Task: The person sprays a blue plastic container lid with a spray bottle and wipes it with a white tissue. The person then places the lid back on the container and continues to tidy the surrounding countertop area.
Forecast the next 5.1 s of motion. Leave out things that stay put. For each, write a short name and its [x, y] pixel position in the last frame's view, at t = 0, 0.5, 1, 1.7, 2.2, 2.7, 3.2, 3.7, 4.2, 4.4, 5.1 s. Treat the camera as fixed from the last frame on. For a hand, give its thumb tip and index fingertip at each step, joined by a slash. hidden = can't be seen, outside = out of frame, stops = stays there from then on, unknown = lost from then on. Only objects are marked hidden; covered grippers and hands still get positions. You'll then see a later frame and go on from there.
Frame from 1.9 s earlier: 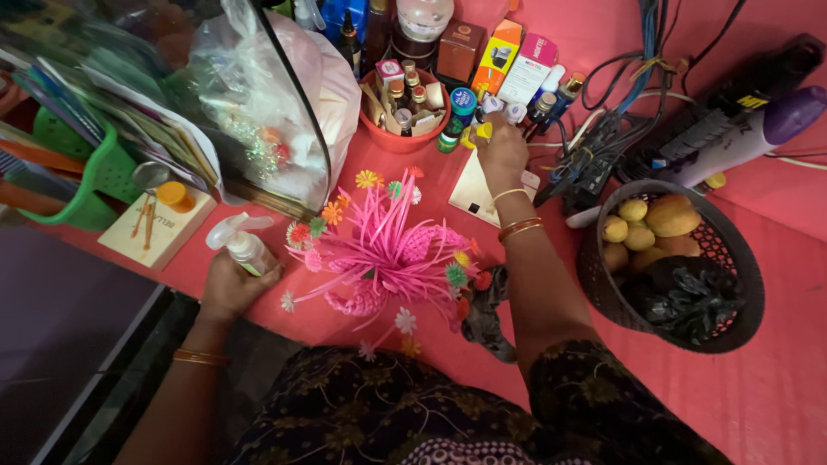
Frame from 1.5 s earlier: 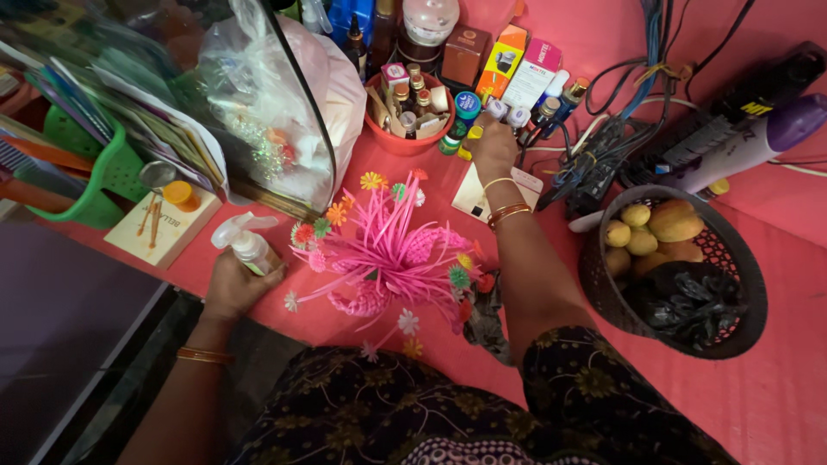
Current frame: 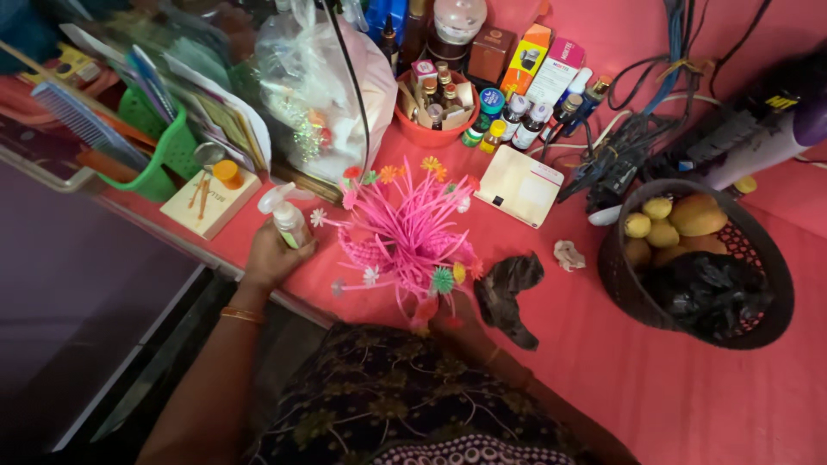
pink artificial flower vase: [408, 243] [412, 227] [439, 178] [420, 170] stops
crumpled white tissue: [569, 254] [569, 254] [569, 254] [569, 254] [560, 254] [559, 255] [529, 254] [494, 268] [470, 290] [448, 303] [459, 335]
right hand: [428, 313]/[429, 310] [432, 284]/[442, 266] [452, 226]/[470, 208] [491, 246]/[492, 230] [559, 258]/[555, 251] [560, 252]/[562, 247] [535, 255]/[534, 254] [491, 263]/[499, 245] [471, 285]/[474, 270] [450, 295]/[456, 283] [438, 347]/[440, 347]

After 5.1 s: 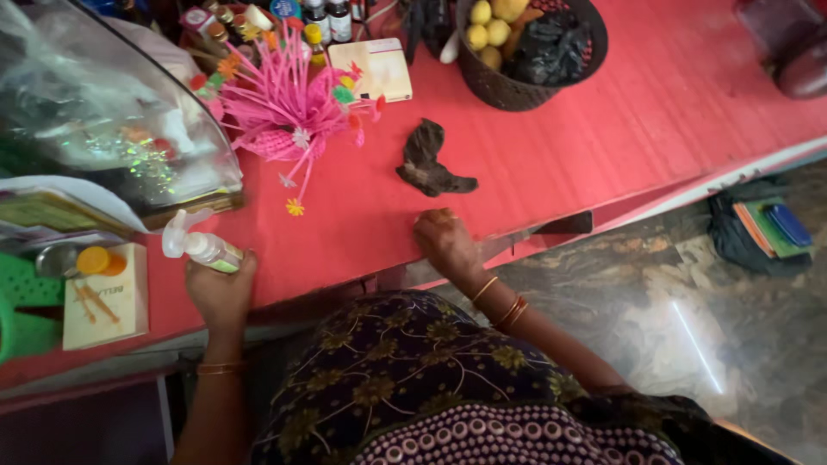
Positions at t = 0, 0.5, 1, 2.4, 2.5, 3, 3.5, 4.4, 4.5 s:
small clear spray bottle: [207, 248] [210, 249] [225, 243] [267, 220] stops
crumpled white tissue: [426, 211] [445, 223] [442, 231] [396, 232] [396, 232] [396, 232] [392, 225] [342, 202] [342, 202]
dark cloth rag: [428, 161] [428, 161] [428, 161] [428, 161] [428, 161] [446, 162] [436, 206] [386, 193] [386, 193]
left hand: [251, 252]/[230, 256] [260, 257]/[237, 262] [261, 266]/[223, 244] [288, 292]/[267, 279] [293, 294]/[274, 281] [288, 297]/[266, 281] [306, 267]/[272, 243] [292, 275]/[258, 271] [293, 296]/[267, 299]
right hand: [417, 233]/[418, 231] [455, 245]/[439, 227] [442, 241]/[443, 244] [444, 237]/[446, 215] [436, 210]/[438, 191] [427, 192]/[426, 173] [411, 238]/[411, 225] [415, 180]/[423, 145] [455, 147]/[472, 107]

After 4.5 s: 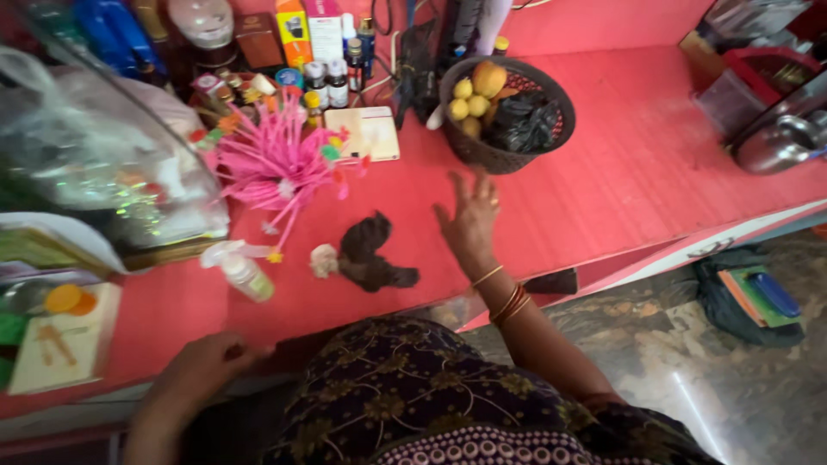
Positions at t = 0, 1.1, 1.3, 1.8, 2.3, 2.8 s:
dark plastic fruit basket: [507, 114] [594, 106] [603, 84] [593, 62] stops
white remote control: [435, 116] [435, 116] [435, 116] [435, 116] [449, 143] [404, 153]
left hand: [265, 351]/[239, 353] [447, 261]/[432, 237] [456, 254]/[438, 228] [438, 255]/[422, 218] [435, 260]/[417, 215] [438, 266]/[415, 222]
right hand: [434, 210]/[449, 175] [584, 151]/[592, 140] [588, 126]/[600, 116] [538, 89]/[551, 72] [448, 162]/[453, 135] [425, 178]/[418, 150]

